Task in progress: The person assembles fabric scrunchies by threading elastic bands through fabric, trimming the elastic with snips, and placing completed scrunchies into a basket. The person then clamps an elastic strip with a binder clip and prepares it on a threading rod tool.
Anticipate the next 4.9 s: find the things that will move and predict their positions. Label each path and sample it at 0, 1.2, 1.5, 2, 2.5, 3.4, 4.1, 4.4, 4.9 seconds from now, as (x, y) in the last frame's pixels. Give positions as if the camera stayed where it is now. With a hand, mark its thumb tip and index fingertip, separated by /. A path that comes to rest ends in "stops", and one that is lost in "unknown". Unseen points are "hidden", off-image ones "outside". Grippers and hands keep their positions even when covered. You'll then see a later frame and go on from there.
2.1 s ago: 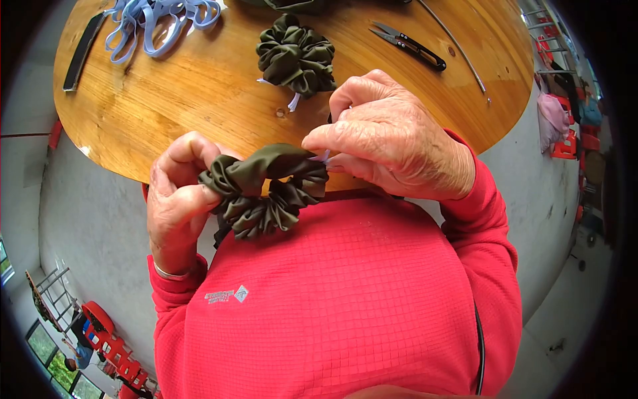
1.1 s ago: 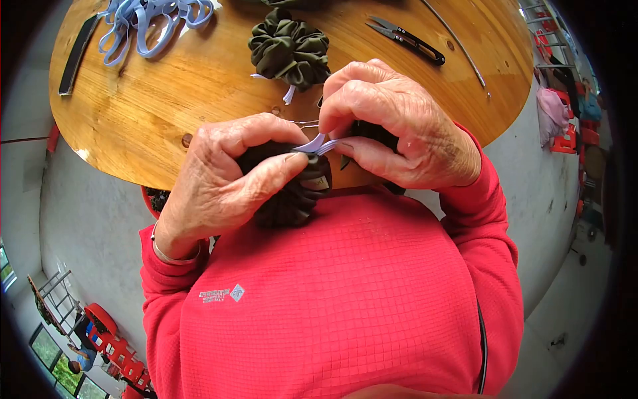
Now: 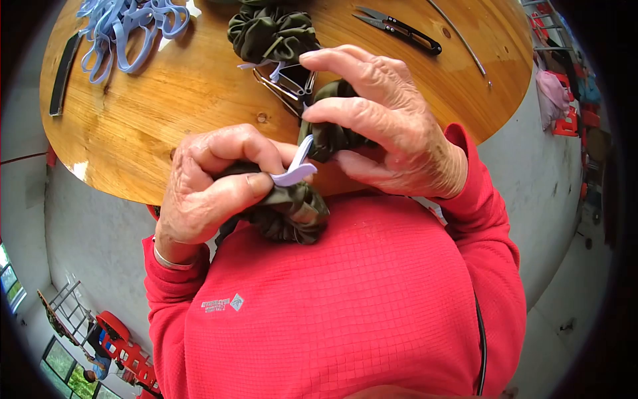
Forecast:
olive green scrunchie with label: (284, 207) (267, 224) (278, 211) (290, 219) (288, 216) (249, 221) (285, 213) (312, 216) (318, 205)
gathered olive green fabric tube: (337, 120) (375, 100) (353, 113) (353, 113) (353, 113) (359, 53) stops
lavender elastic band: (298, 168) (308, 157) (298, 160) (303, 181) (314, 167) (315, 152) (305, 136) (320, 147) (329, 147)
black binder clip: (293, 82) (335, 81) (304, 98) (304, 98) (304, 98) (342, 94) (295, 117) stops
left hand: (258, 182)/(276, 184) (243, 191)/(260, 189) (264, 174)/(281, 164) (283, 189)/(280, 177) (303, 183)/(303, 172) (260, 196)/(269, 187) (294, 172)/(303, 162) (321, 176)/(328, 167) (302, 170)/(312, 157)
right hand: (340, 151)/(318, 112) (374, 117)/(362, 103) (383, 167)/(359, 128) (325, 183)/(321, 174) (341, 158)/(341, 159) (372, 105)/(385, 106) (349, 171)/(343, 158) (331, 155)/(319, 156) (329, 150)/(327, 158)

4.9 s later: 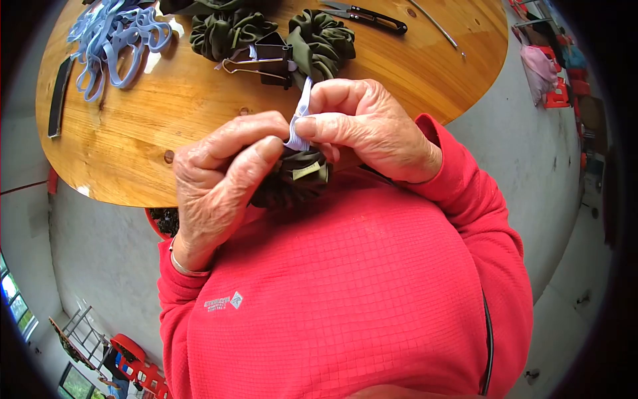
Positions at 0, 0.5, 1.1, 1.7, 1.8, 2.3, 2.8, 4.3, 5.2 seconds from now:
olive green scrunchie with label: (297, 178) (293, 182) (282, 195) (291, 198) (294, 200) (300, 204) (302, 200) (305, 190) (316, 189)
lavender elastic band: (300, 122) (284, 129) (305, 114) (284, 121) (291, 124) (299, 133) (300, 133) (285, 131) (302, 134)
left hand: (276, 145)/(285, 133) (261, 150)/(276, 144) (280, 135)/(291, 145) (296, 157)/(302, 158) (296, 155)/(304, 158) (292, 149)/(306, 158) (296, 156)/(311, 144) (289, 144)/(283, 131) (304, 149)/(296, 137)
right hand: (300, 124)/(301, 134) (299, 129)/(308, 139) (297, 143)/(297, 130) (304, 141)/(306, 143) (312, 145)/(310, 143) (320, 149)/(319, 147) (323, 173)/(330, 167) (313, 165)/(318, 147) (317, 150)/(320, 155)

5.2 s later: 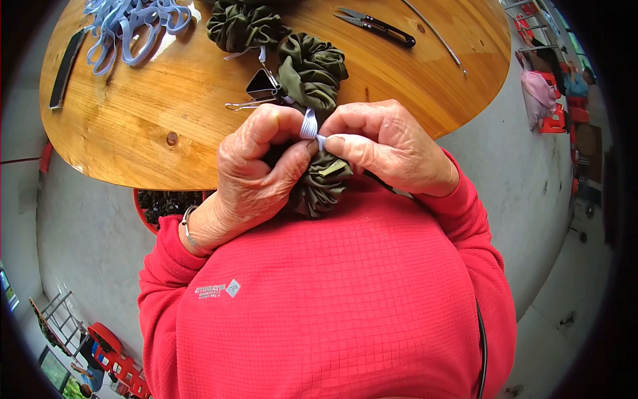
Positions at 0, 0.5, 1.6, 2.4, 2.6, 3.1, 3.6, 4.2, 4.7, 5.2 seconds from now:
olive green scrunchie with label: (319, 183) (313, 195) (287, 201) (194, 143) (208, 97) (197, 96) (197, 96) (221, 78) (239, 78) (248, 73)
gathered olive green fabric tube: (312, 72) (312, 72) (312, 72) (314, 151) (303, 126) (282, 140) (234, 184) (205, 193) (183, 190) (190, 186)
lavender elastic band: (311, 128) (314, 134) (308, 140) (254, 132) (253, 102) (236, 112) (224, 117) (219, 130) (234, 124) (240, 123)
black binder clip: (263, 87) (263, 87) (263, 87) (274, 131) (270, 96) (258, 104) (253, 111) (259, 159) (237, 190) (240, 187)
left hand: (311, 143)/(306, 130) (308, 139)/(311, 139) (296, 152)/(312, 132) (221, 126)/(239, 114) (195, 67)/(213, 32) (229, 157)/(237, 132) (207, 137)/(228, 117) (199, 145)/(218, 141) (192, 152)/(221, 154) (192, 157)/(232, 146)
right hand: (325, 145)/(326, 150) (329, 167)/(341, 165) (328, 191)/(335, 185) (299, 178)/(301, 144) (282, 146)/(289, 115) (261, 165)/(268, 119) (255, 201)/(233, 140) (252, 124)/(231, 106) (278, 91)/(248, 78) (278, 96)/(273, 79)

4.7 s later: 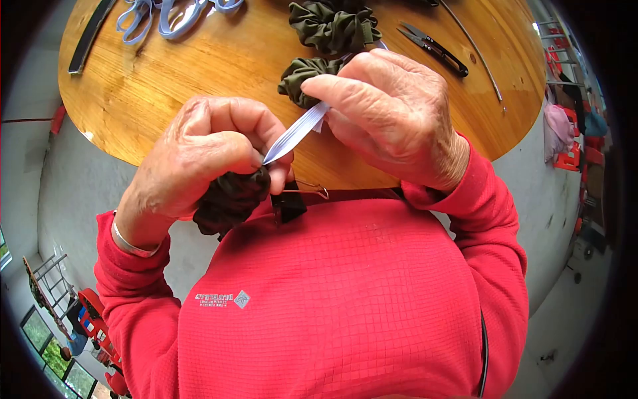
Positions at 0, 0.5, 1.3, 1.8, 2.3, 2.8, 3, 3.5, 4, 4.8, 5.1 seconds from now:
olive green scrunchie with label: (309, 82) (320, 79) (325, 74) (323, 77) (323, 75) (333, 70) (331, 71) (326, 79) (328, 87) stops
gathered olive green fabric tube: (231, 198) (237, 192) (241, 204) (247, 201) (245, 196) (239, 203) (240, 202) (246, 198) (260, 197) (257, 207) (257, 207)
lavender elastic band: (297, 133) (303, 132) (314, 128) (316, 122) (281, 148) (310, 114) (305, 117) (306, 119) (306, 117) (308, 124) (308, 123)
black binder clip: (289, 202) (292, 200) (287, 206) (295, 209) (294, 205) (284, 204) (288, 203) (297, 202) (305, 199) (306, 208) (307, 208)
black thread snips: (436, 50) (436, 50) (436, 50) (436, 50) (436, 50) (436, 50) (436, 50) (436, 50) (436, 50) (438, 78) (425, 117)
left hand: (248, 157)/(279, 163) (245, 162)/(288, 154) (298, 147)/(302, 163) (315, 122)/(319, 144) (319, 109)/(318, 142) (296, 122)/(295, 151) (289, 124)/(295, 149) (302, 123)/(308, 145) (300, 122)/(307, 145) (307, 130)/(326, 134) (306, 132)/(326, 132)
right hand: (343, 103)/(321, 86) (343, 108)/(347, 93) (340, 109)/(329, 96) (332, 118)/(327, 101) (343, 121)/(331, 101) (342, 104)/(337, 89) (345, 100)/(333, 88) (352, 122)/(344, 103) (482, 82)/(488, 70) (452, 99)/(459, 96) (448, 143)/(433, 123)

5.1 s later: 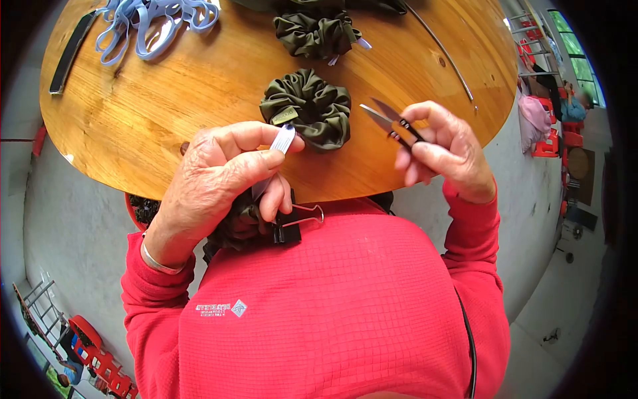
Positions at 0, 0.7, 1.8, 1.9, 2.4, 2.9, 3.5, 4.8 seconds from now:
lavender elastic band: (283, 141) (287, 143) (285, 135) (285, 136) (284, 134) (274, 129) (281, 135) (280, 136)
black binder clip: (287, 222) (290, 227) (288, 224) (288, 224) (284, 220) (288, 213) (281, 218) (271, 216)
black thread snips: (397, 125) (335, 156) (315, 146) (316, 144) (306, 140) (303, 136) (301, 139) (291, 138)
left hand: (281, 150)/(301, 148) (285, 150)/(301, 161) (291, 145)/(310, 153) (290, 147)/(306, 160) (290, 147)/(297, 173) (278, 140)/(291, 160) (286, 147)/(287, 177) (280, 147)/(279, 180)
right hand: (420, 148)/(404, 130) (365, 153)/(352, 180) (328, 143)/(332, 174) (326, 141)/(332, 170) (315, 134)/(325, 166) (314, 133)/(328, 165) (308, 134)/(320, 168) (290, 130)/(312, 161)

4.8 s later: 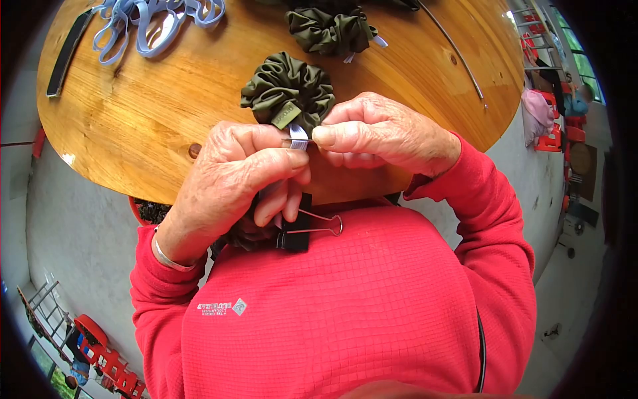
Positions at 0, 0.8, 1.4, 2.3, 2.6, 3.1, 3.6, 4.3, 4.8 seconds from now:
gathered olive green fabric tube: (249, 229) (233, 244) (287, 292) (308, 274) (313, 262) (322, 256) (329, 252) (331, 259) (330, 265)
lavender elastic band: (298, 140) (227, 178) (277, 244) (305, 232) (302, 227) (304, 220) (313, 217) (337, 240) (353, 251)
black binder clip: (296, 227) (283, 238) (333, 252) (346, 237) (353, 224) (445, 91) (444, 119) stops
black thread snips: (311, 142) (404, 77) (421, 111) stops
left hand: (299, 152)/(298, 185) (219, 154)/(250, 183) (266, 212)/(313, 215) (316, 256)/(323, 241) (314, 242)/(318, 243) (323, 237)/(326, 237) (331, 234)/(336, 232) (343, 256)/(338, 247) (332, 266)/(340, 250)
right hand: (310, 134)/(331, 164) (397, 80)/(407, 62) (339, 245)/(325, 226) (358, 224)/(348, 209) (361, 209)/(362, 200) (435, 88)/(455, 78) (395, 185)/(405, 181) (359, 243)/(362, 243) (385, 254)/(383, 253)

